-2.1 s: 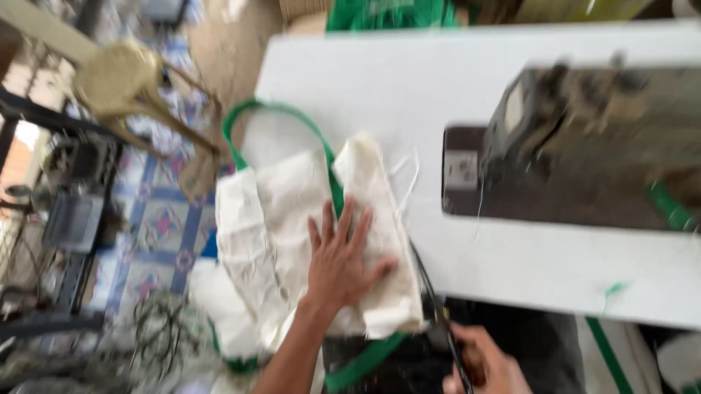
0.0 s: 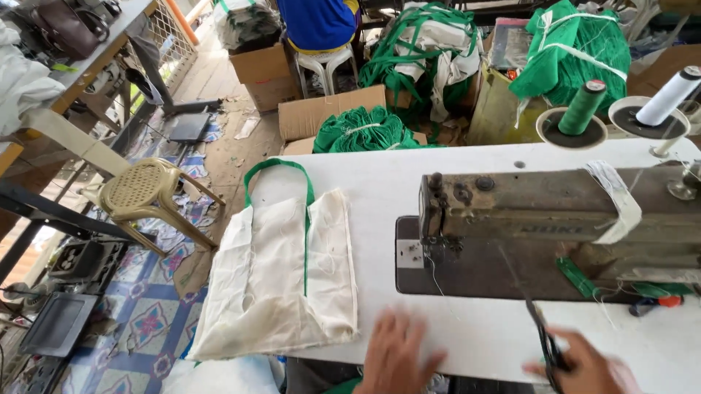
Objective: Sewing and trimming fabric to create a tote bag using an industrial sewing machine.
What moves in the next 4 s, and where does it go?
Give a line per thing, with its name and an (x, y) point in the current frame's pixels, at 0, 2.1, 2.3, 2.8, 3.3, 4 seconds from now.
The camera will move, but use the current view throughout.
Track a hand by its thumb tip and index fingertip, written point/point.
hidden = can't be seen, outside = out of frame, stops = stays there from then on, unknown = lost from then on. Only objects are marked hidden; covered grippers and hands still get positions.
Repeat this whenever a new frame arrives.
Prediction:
loose green strap: (345, 386) outside outside outside outside outside
left hand: (449, 354)/(419, 335) outside outside/(327, 392) outside outside/(302, 392) outside

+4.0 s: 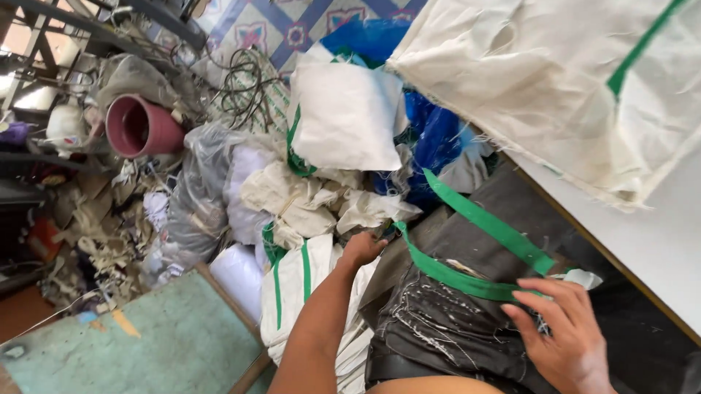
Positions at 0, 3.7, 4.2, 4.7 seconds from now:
white tote panel with green straps: (570, 77) outside (689, 146) (689, 146)
white tote panel with beige lining: hidden (269, 208) (246, 192) (111, 99)
left hand: (387, 241)/(375, 241) (250, 207)/(233, 187) unknown
right hand: (507, 308)/(516, 295) (481, 104)/(500, 82) (388, 139)/(376, 111) (404, 283)/(380, 227)

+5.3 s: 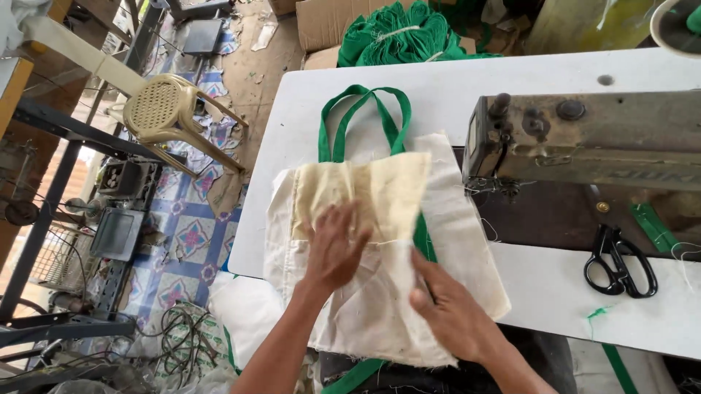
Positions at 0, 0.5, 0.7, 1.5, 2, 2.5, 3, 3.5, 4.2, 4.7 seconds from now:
white tote panel with beige lining: (361, 257) (337, 268) (341, 276) (355, 255) (339, 276) (341, 272) (349, 271) (353, 268) (360, 264) (365, 263)
left hand: (372, 231)/(361, 202) (333, 202)/(322, 172) (335, 187)/(333, 173) (426, 158)/(421, 161) (438, 211)/(438, 209) (441, 214)/(442, 202) (447, 208)/(445, 209) (445, 209)/(444, 203) (444, 205)/(439, 192) (445, 203)/(445, 189)
right hand: (412, 288)/(406, 244) (381, 306)/(406, 253) (382, 318)/(405, 268) (455, 328)/(453, 316) (475, 205)/(485, 198) (452, 214)/(458, 215) (456, 218)/(465, 207) (451, 215)/(464, 204) (455, 211)/(464, 202) (451, 211)/(463, 194)

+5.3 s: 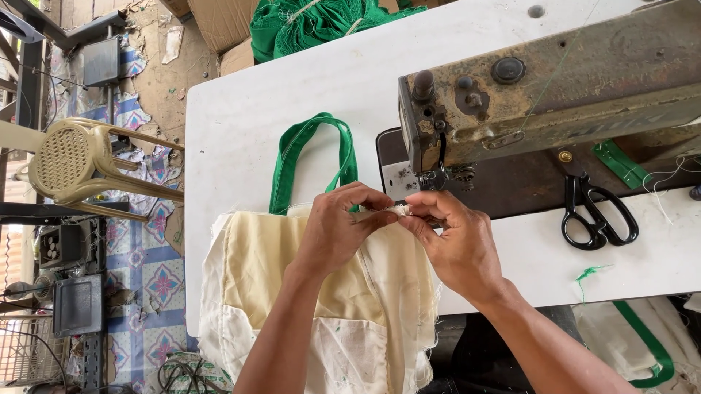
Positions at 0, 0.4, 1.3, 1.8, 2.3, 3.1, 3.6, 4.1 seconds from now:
white tote panel with beige lining: (318, 312) (320, 312) (317, 312) (318, 307) (320, 306) (318, 297) stops
left hand: (394, 214)/(394, 200) (392, 215)/(392, 203) (406, 208)/(405, 206) (411, 205)/(417, 204) (410, 196)/(411, 197) (410, 188)/(398, 179) (400, 187)/(390, 175) (402, 188)/(392, 180)
right hand: (404, 220)/(408, 202) (404, 220)/(408, 201) (416, 212)/(423, 197) (427, 204)/(431, 191) (419, 219)/(429, 189) (426, 192)/(428, 178) (420, 180)/(434, 190) (423, 182)/(442, 172)

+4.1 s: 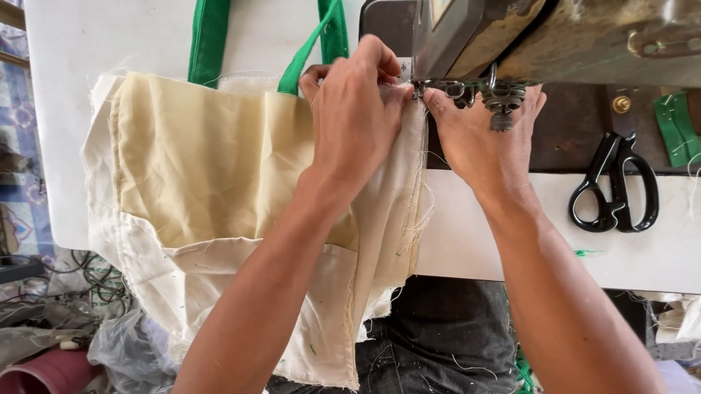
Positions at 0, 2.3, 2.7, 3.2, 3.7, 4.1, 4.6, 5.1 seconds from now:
white tote panel with beige lining: (254, 230) (271, 234) (282, 233) (304, 290) (298, 302) (296, 334) stops
left hand: (401, 95)/(391, 77) (425, 140)/(429, 118) (358, 355)/(370, 354) outside outside outside outside outside
right hand: (431, 92)/(462, 83) (526, 318)/(516, 324) (394, 322)/(405, 300) (396, 393)/(410, 358) outside/(375, 392) outside/(380, 390) outside outside/(395, 393)

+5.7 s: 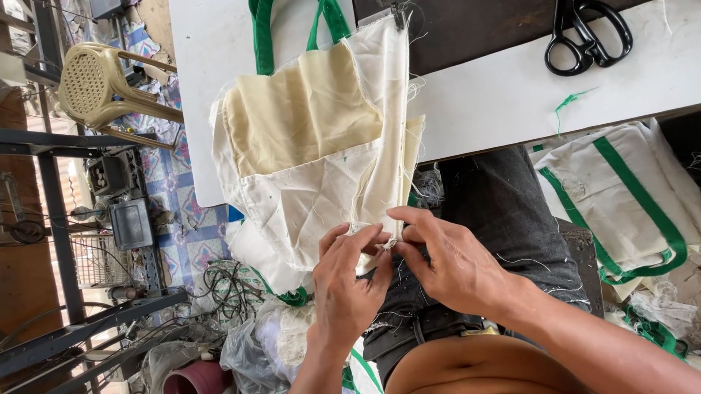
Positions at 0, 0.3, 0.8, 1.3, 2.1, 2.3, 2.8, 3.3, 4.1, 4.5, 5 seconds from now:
left hand: (386, 246)/(380, 229) (388, 245)/(375, 220) (386, 242)/(375, 223) (381, 236)/(367, 226) (385, 251)/(372, 234) (384, 249)/(373, 232) (390, 251)/(380, 235) (384, 249)/(375, 234) (394, 249)/(389, 238) (395, 251)/(380, 233) (392, 247)/(387, 242)
right hand: (400, 248)/(390, 212) (400, 253)/(384, 211) (394, 250)/(399, 206) (405, 233)/(416, 204) (402, 245)/(402, 229) (403, 247)/(408, 236) (398, 250)/(405, 241) (397, 239)/(405, 244) (406, 245)/(408, 248) (408, 249)/(412, 250) (408, 251)/(409, 252)

